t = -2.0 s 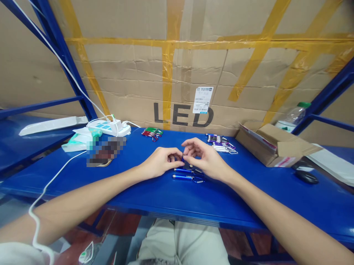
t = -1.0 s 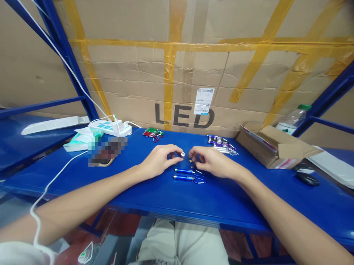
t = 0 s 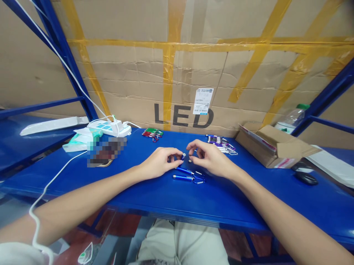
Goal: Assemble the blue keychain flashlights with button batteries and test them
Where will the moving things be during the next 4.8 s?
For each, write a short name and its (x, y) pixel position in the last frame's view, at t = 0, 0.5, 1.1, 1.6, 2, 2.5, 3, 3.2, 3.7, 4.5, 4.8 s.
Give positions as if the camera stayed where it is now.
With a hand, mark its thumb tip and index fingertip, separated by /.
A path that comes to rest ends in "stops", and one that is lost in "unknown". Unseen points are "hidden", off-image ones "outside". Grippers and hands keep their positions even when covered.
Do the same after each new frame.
silver button battery: (190, 160) (190, 160) (190, 160) (190, 160) (190, 160) (190, 161) (185, 154) (185, 155) (185, 154) (182, 151) (182, 150)

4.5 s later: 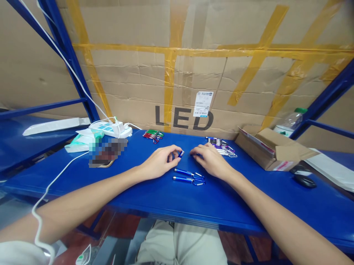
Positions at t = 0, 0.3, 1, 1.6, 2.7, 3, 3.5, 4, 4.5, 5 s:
right hand: (195, 155)/(190, 156) (195, 157)/(189, 157) (197, 156)/(191, 157) (189, 150)/(187, 147) (188, 151)/(186, 148) (188, 151)/(187, 148) (187, 153)/(186, 150) (184, 157)/(188, 154) (185, 153)/(188, 154) (183, 152)/(188, 159)

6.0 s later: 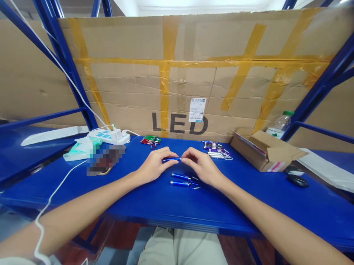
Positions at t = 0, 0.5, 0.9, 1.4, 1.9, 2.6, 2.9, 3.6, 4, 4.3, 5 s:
right hand: (182, 159)/(183, 161) (183, 158)/(183, 159) (183, 162)/(182, 158) (182, 162)/(183, 160) (182, 165)/(185, 161) (181, 160)/(183, 161) (182, 160)/(183, 162) (179, 160)/(183, 165) (180, 161)/(184, 167) (180, 158)/(184, 166) (194, 157)/(193, 157)

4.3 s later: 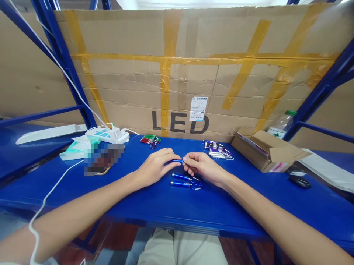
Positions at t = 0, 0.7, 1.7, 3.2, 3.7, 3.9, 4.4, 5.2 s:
blue keychain flashlight: (175, 161) (172, 157) (173, 158) (174, 156) (171, 153) (171, 152) (175, 164) (177, 170)
blue keychain flashlight: (180, 184) (180, 184) (180, 184) (180, 184) (180, 184) (180, 184) (180, 184) (178, 175)
flashlight end cap with ring: (183, 161) (181, 157) (180, 158) (180, 156) (176, 153) (176, 152) (183, 164) hidden
blue carabiner clip: hidden (192, 155) (183, 153) (182, 153) (181, 153) (183, 152) (190, 161) hidden
left hand: (179, 163)/(181, 160) (178, 159)/(179, 157) (178, 161)/(178, 159) (179, 159)/(177, 157) (177, 154)/(176, 152) (176, 153)/(175, 152) (179, 164)/(179, 163) (181, 179)/(181, 171)
right hand: (181, 158)/(185, 166) (194, 157)/(193, 156) (184, 153)/(180, 153) (184, 155)/(177, 148) (184, 155)/(177, 148) (186, 152)/(180, 147) (194, 155)/(190, 160) (193, 160)/(191, 163)

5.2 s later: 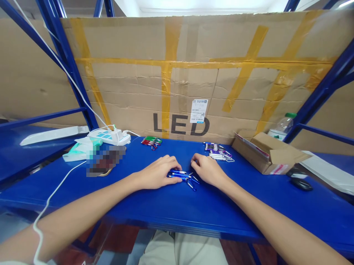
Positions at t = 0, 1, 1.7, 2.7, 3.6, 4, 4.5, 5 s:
blue keychain flashlight: (178, 172) (176, 166) (174, 166) (174, 165) (175, 167) (177, 167) stops
blue keychain flashlight: (179, 174) (175, 168) (174, 168) (174, 167) (176, 169) (177, 169) stops
blue keychain flashlight: (179, 177) (175, 170) (175, 170) (175, 170) (181, 173) (179, 168) (193, 149) (189, 159)
left hand: (182, 180)/(182, 173) (178, 173)/(179, 166) (178, 173)/(179, 166) (176, 172)/(177, 164) (177, 173)/(179, 166) (177, 163)/(178, 158) (165, 136)/(172, 144) (161, 132)/(171, 142)
right hand: (194, 162)/(192, 165) (189, 162)/(185, 165) (185, 164)/(183, 166) (182, 171)/(180, 166) (183, 175)/(181, 173) (184, 168)/(184, 172) (192, 149)/(187, 151) (185, 159)/(183, 161)

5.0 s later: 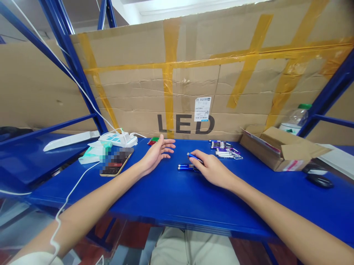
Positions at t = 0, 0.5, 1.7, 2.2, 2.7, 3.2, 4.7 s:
blue keychain flashlight: (194, 158) (191, 161) (192, 165) (192, 162) (191, 165) (192, 163) (190, 184)
right hand: (190, 158)/(188, 160) (189, 162)/(185, 165) (189, 167)/(187, 171) (190, 164)/(186, 166) (190, 166)/(188, 170) (191, 165)/(188, 168) (187, 175)/(185, 177)

